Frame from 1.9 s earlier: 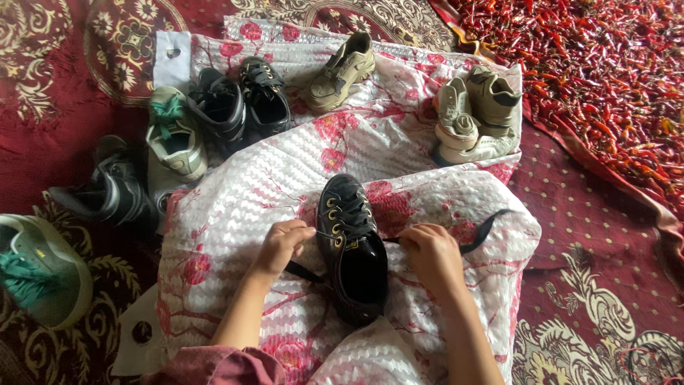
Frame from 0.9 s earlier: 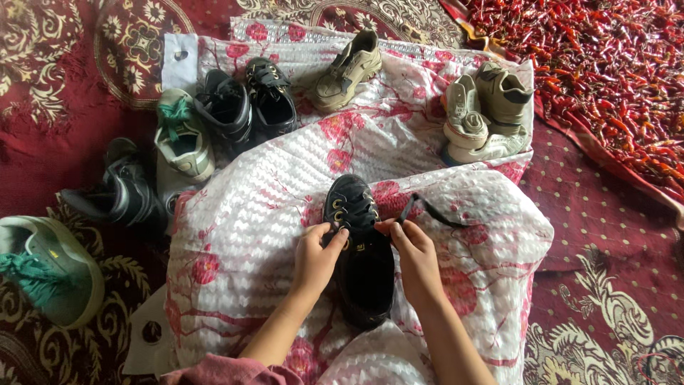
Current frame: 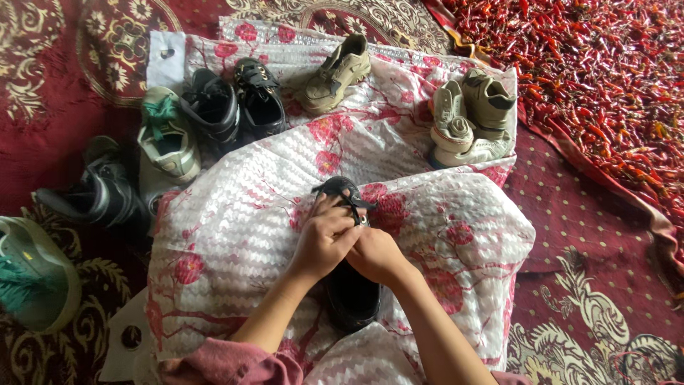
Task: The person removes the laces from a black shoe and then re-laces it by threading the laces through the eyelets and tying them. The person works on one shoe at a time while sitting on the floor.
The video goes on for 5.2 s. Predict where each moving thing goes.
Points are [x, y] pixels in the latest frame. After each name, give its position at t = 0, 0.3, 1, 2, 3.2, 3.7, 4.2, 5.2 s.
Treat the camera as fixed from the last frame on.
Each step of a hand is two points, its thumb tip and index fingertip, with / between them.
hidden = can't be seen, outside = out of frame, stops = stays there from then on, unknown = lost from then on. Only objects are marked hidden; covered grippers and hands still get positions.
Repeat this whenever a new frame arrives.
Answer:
black shoelace: [349, 205] [351, 219] [352, 236] [350, 223] [354, 234] [354, 235] [350, 233] [351, 224]
left hand: [354, 228]/[357, 224] [340, 239]/[350, 222] [343, 246]/[341, 236] [351, 250]/[358, 231] [353, 244]/[348, 241] [349, 239]/[335, 241] [315, 218]/[298, 236] [333, 228]/[319, 232]
right hand: [343, 245]/[348, 244] [346, 243]/[352, 245] [364, 250]/[362, 220] [365, 248]/[361, 235] [362, 247]/[365, 245] [362, 249]/[367, 249] [374, 255]/[378, 257] [385, 244]/[380, 228]

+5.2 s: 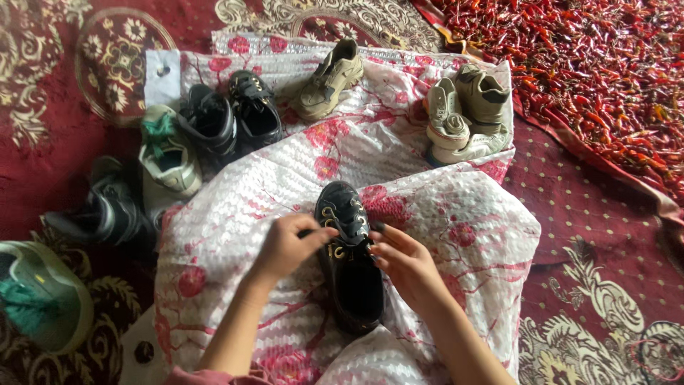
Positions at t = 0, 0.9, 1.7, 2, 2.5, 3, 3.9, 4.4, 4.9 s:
black shoelace: [349, 230] [359, 241] [354, 232] [350, 224] [355, 235] [355, 235] [355, 233] [358, 238] [355, 232]
left hand: [332, 234]/[318, 239] [353, 239]/[354, 237] [351, 246]/[349, 234] [351, 247]/[348, 239] [350, 242]/[348, 236] [349, 244]/[349, 237] [350, 242]/[349, 238] [351, 240]/[347, 237] [336, 232]/[329, 227]
right hand: [384, 249]/[380, 232] [371, 259]/[367, 249] [367, 237]/[362, 216] [359, 251]/[349, 225] [363, 244]/[371, 228] [357, 247]/[370, 235] [358, 252]/[366, 243] [378, 257]/[381, 254] [373, 271]/[387, 257]

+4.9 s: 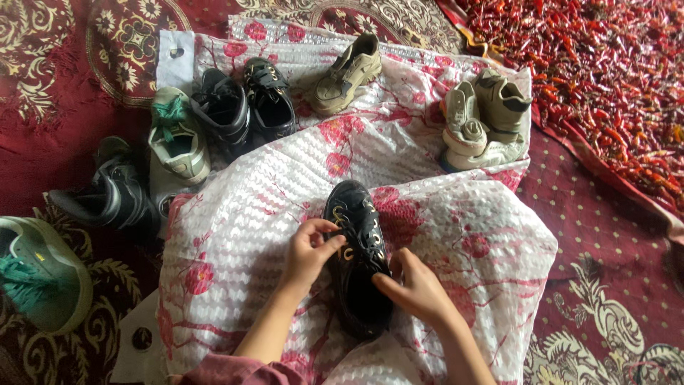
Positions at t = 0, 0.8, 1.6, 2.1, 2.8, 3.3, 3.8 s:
black shoe with gold eyelets: [359, 258] [315, 152] [215, 51] stops
beige sneaker: [348, 75] [348, 75] [348, 75] [348, 75] [354, 97] [338, 240] [347, 251]
left hand: [342, 237]/[335, 231] [273, 186]/[275, 186] [282, 192]/[290, 195] [299, 207]/[294, 210] [276, 207]/[276, 206] [316, 212]/[316, 210] [326, 228]/[324, 220]
right hand: [379, 278]/[393, 265] [369, 161]/[369, 169] [295, 83]/[293, 99] [351, 121]/[354, 103] [382, 115]/[385, 112] [374, 237]/[367, 228] [358, 201]/[355, 200]

